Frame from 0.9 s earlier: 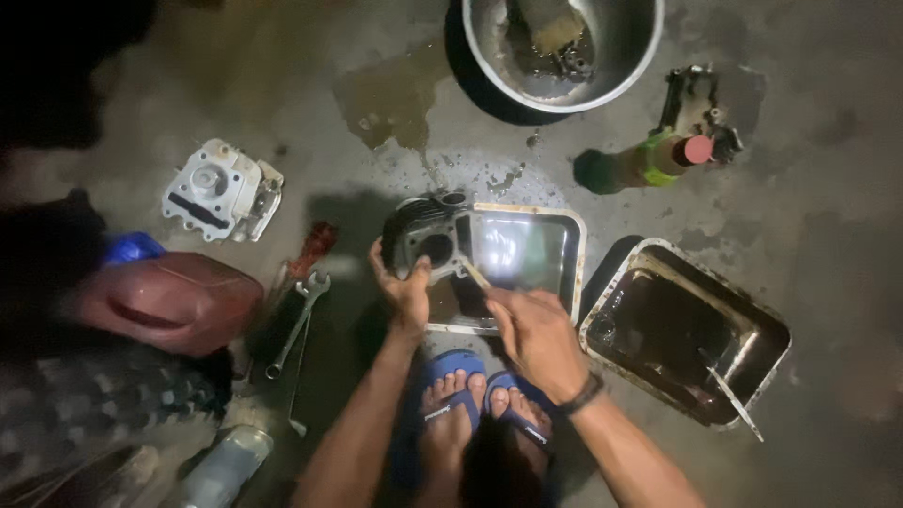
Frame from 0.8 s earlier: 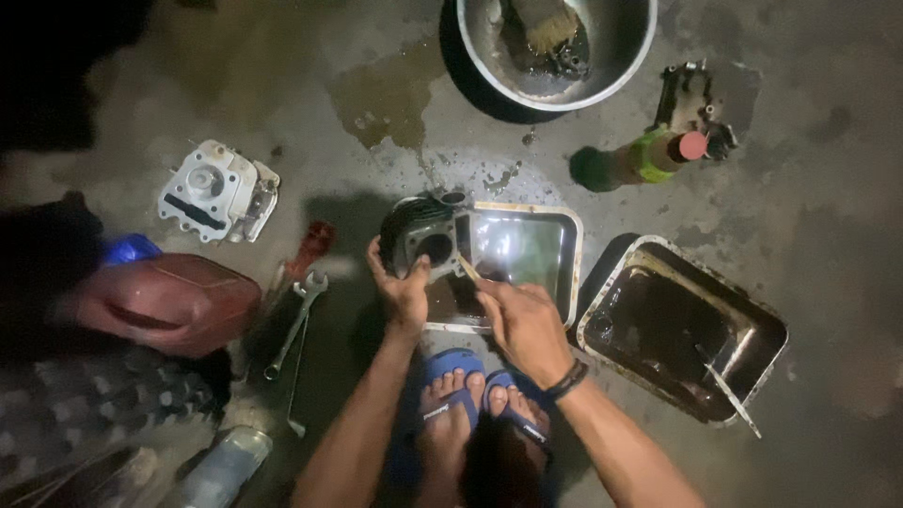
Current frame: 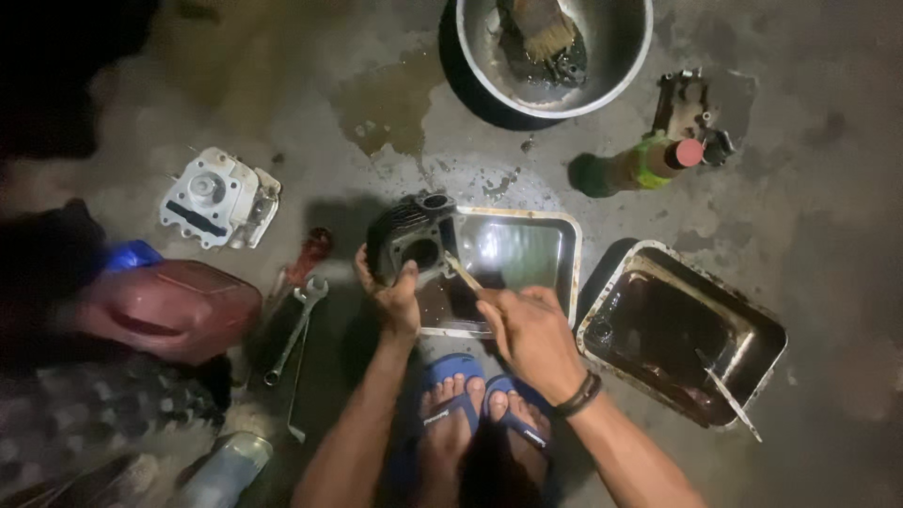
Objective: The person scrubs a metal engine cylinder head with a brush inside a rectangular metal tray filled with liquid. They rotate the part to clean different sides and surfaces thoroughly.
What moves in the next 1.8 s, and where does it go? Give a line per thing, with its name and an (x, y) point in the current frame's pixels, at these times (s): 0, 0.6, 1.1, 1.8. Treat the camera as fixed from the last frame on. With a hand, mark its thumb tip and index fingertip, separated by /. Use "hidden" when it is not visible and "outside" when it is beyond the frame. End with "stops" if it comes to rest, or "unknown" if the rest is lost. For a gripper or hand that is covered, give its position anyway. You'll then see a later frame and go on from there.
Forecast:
finned metal engine cylinder: (413, 240) (418, 249) (422, 249) (438, 262)
small pale scrubbing brush: (464, 275) (533, 265) (520, 266) (525, 274)
left hand: (415, 262)/(375, 241) (402, 269)/(404, 261) (399, 258)/(405, 260) (430, 273)/(387, 263)
right hand: (482, 310)/(488, 312) (562, 268)/(550, 267) (536, 282)/(552, 271) (507, 266)/(491, 272)

